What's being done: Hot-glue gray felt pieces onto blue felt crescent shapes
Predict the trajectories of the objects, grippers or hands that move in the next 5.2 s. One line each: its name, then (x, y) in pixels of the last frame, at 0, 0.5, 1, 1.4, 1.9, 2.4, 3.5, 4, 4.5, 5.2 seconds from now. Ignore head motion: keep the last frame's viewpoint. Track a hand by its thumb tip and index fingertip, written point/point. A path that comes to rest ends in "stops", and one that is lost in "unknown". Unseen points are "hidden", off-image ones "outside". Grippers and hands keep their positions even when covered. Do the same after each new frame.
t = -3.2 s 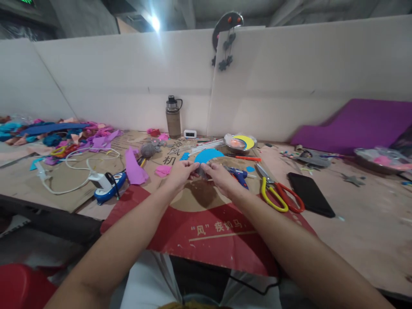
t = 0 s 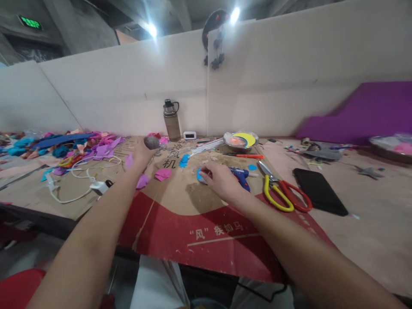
gray yarn ball: (151, 142) (205, 154) (203, 158) (201, 159) (172, 146) (147, 148) (147, 157) stops
loose bundle of gray yarn: hidden hidden hidden hidden (201, 167) (178, 195) (182, 190) (170, 198) (174, 203) (171, 200)
left hand: (160, 151)/(151, 140) (211, 165)/(203, 143) (207, 168)/(206, 147) (199, 161)/(202, 148) (163, 137)/(173, 137) (155, 147)/(144, 140) (197, 174)/(202, 179) (193, 166)/(198, 163) (218, 166)/(220, 164) (205, 149)/(201, 152)
right hand: (202, 173)/(201, 176) (208, 156)/(212, 155) (212, 164)/(213, 158) (219, 157)/(219, 157) (208, 167)/(206, 164) (197, 196)/(193, 191) (251, 133)/(249, 127) (204, 163)/(205, 168) (207, 168)/(204, 169) (233, 175)/(241, 175)

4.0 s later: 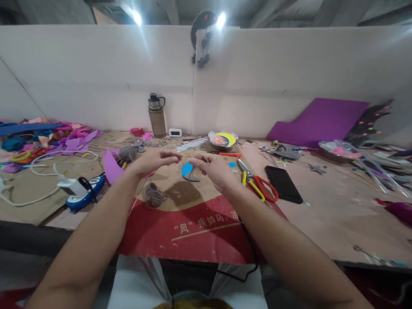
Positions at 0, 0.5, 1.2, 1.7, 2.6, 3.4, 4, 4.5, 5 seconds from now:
blue hot glue gun: hidden hidden (219, 170) (224, 161) (217, 157) (217, 156) (215, 158) (208, 166) (207, 168)
left hand: (178, 162)/(183, 160) (202, 162)/(204, 161) (190, 146)/(186, 149) (186, 151)/(184, 152) (184, 149)/(181, 154) (187, 149)/(180, 156) (185, 149)/(181, 154) (184, 161)/(182, 166) (184, 164)/(181, 169)
right hand: (189, 159)/(190, 164) (191, 165)/(189, 166) (216, 172)/(222, 172) (222, 170)/(222, 169) (211, 168)/(211, 163) (211, 168)/(212, 163) (211, 170)/(211, 163) (207, 177)/(206, 168) (206, 178)/(205, 171)

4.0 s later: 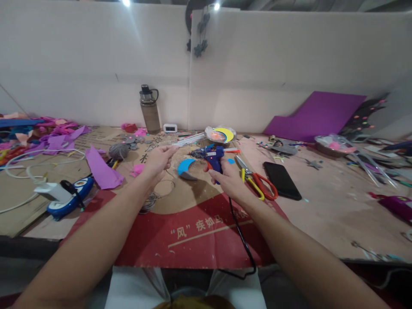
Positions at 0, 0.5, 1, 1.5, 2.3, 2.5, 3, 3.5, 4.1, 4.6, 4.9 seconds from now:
blue hot glue gun: (213, 156) (204, 164) (204, 166) (202, 169) (205, 166) (207, 164) (208, 161) (207, 164) stops
left hand: (180, 146)/(176, 152) (180, 159)/(178, 164) (180, 162)/(177, 168) (181, 162)/(180, 169) (181, 162)/(180, 169) (182, 162)/(182, 169) (184, 165)/(182, 169) (182, 170)/(182, 173) stops
right hand: (209, 170)/(209, 162) (205, 176)/(203, 166) (204, 178)/(203, 170) (207, 179)/(201, 172) (209, 176)/(206, 173) (209, 175)/(205, 169) (208, 173)/(205, 162) (208, 174)/(206, 164) (208, 177)/(204, 166) stops

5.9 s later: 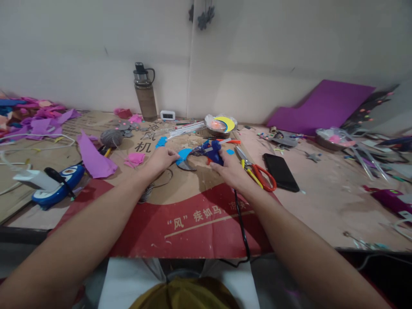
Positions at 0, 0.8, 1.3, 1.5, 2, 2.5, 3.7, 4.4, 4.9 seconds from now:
loose bundle of gray yarn: (145, 194) (155, 190) (154, 191) (154, 192) (154, 193) (156, 192) (158, 193) (145, 193) (145, 192)
blue hot glue gun: (211, 151) (226, 160) stops
left hand: (179, 158)/(177, 161) (193, 142)/(192, 147) (198, 147)/(196, 153) (200, 147)/(198, 155) (203, 154)/(196, 164) (200, 148)/(193, 158) (201, 150)/(195, 159) (178, 158)/(172, 166) (179, 160)/(175, 167)
right hand: (210, 162)/(209, 155) (201, 150)/(203, 138) (198, 148)/(200, 151) (203, 147)/(202, 153) (209, 144)/(208, 163) (206, 147)/(200, 146) (212, 144)/(204, 140) (196, 166)/(197, 169) (191, 168)/(188, 171)

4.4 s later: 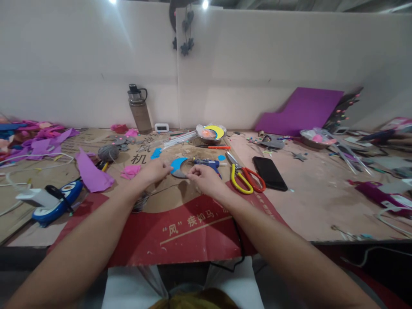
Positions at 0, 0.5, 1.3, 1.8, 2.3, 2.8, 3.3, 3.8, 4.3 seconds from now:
blue crescent partly wrapped in gray: (177, 166) (178, 163) (185, 144) (176, 140) (172, 139) (168, 137) (171, 138) stops
blue hot glue gun: (210, 166) (210, 166) (210, 166) (210, 166) (210, 157) (211, 147) (199, 149) (195, 152) (196, 152)
left hand: (173, 168)/(166, 175) (173, 170)/(170, 176) (179, 155)/(175, 157) (167, 148)/(167, 149) (162, 147)/(164, 148) (159, 147)/(160, 147) (163, 149)/(165, 149) stops
right hand: (189, 174)/(190, 177) (185, 176)/(183, 179) (182, 163)/(183, 165) (187, 177)/(186, 180) unknown

